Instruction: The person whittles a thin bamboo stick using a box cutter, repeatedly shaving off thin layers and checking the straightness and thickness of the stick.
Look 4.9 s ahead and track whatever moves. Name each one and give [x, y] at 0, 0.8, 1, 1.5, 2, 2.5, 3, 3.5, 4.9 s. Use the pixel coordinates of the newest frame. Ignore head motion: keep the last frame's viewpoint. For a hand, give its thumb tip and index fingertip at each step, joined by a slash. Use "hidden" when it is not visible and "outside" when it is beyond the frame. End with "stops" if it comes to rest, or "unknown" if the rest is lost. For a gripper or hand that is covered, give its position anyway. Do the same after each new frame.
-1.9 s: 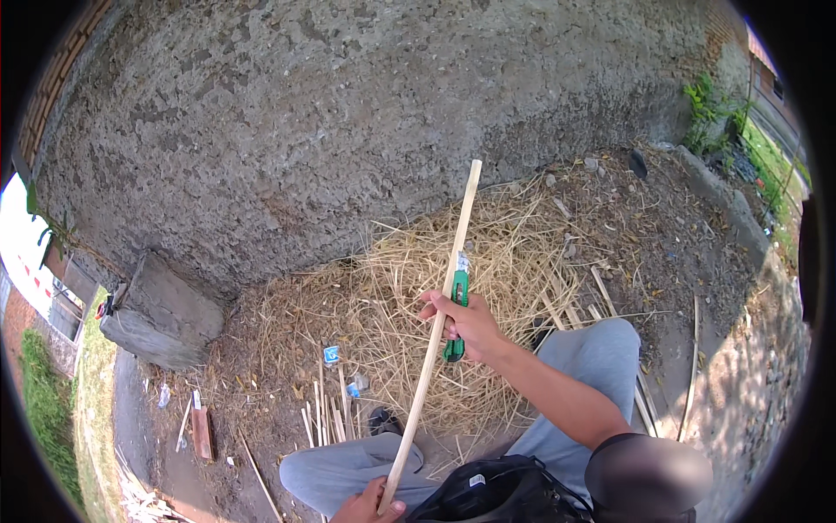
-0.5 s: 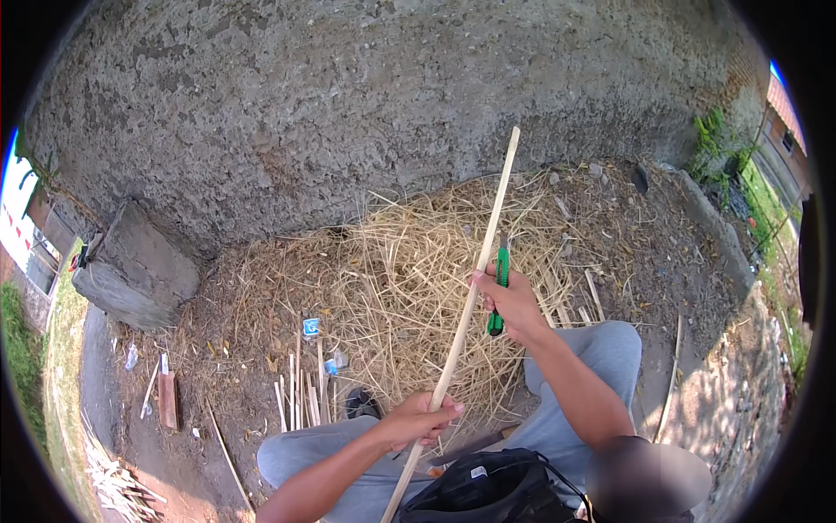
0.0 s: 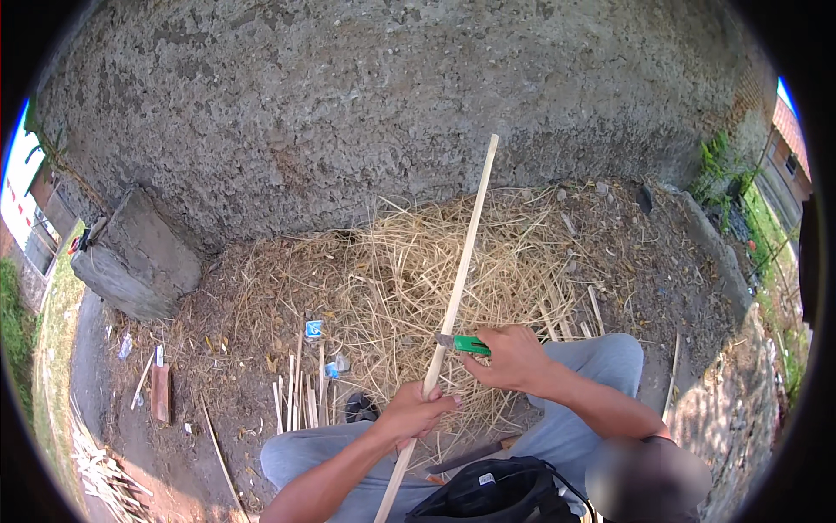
long thin bamboo strip: [447, 329] [452, 347] [451, 348] [456, 361] [447, 349] [443, 352] [445, 355] [450, 362] [489, 353]
green box cutter: [478, 346] [494, 319] [493, 315] [516, 269] [518, 267] [473, 355] [475, 356] [495, 312] [553, 271]
left hand: [462, 398]/[433, 401] [453, 409]/[439, 404] [453, 412]/[438, 408] [447, 432]/[434, 426] [446, 425]/[430, 420] [445, 396]/[433, 398] [447, 392]/[436, 391] [438, 420]/[428, 416] [429, 475]/[422, 471]
right hand: [475, 352]/[480, 340] [496, 319]/[497, 320] [496, 314]/[497, 316] [514, 270]/[515, 273] [516, 274]/[520, 270] [468, 361]/[470, 357] [471, 356]/[474, 359] [490, 312]/[492, 314] [545, 268]/[547, 272]

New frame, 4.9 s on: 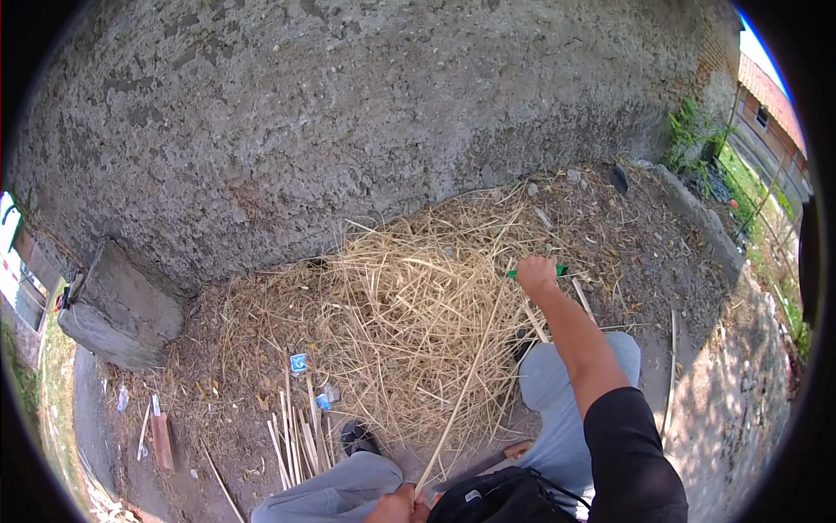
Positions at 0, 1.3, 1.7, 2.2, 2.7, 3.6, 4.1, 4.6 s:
long thin bamboo strip: [472, 374] [389, 377] [414, 364] [432, 363] [434, 362] [402, 359] [413, 345] [422, 357]
green box cutter: [533, 272] [545, 245] [529, 248] [523, 246] [509, 250] [464, 343] [454, 351] [458, 336]
left hand: [425, 504]/[419, 500] [364, 522]/outside outside/[364, 521] outside outside/[355, 522] [411, 469]/[385, 466] [439, 401]/[416, 394] [443, 406]/[425, 399]
right hand: [525, 271]/[527, 274] [540, 250]/[540, 246] [523, 254]/[519, 249] [518, 249]/[513, 244] [499, 260]/[506, 259] [457, 343]/[460, 345] [452, 354]/[452, 351] [448, 341]/[453, 343]

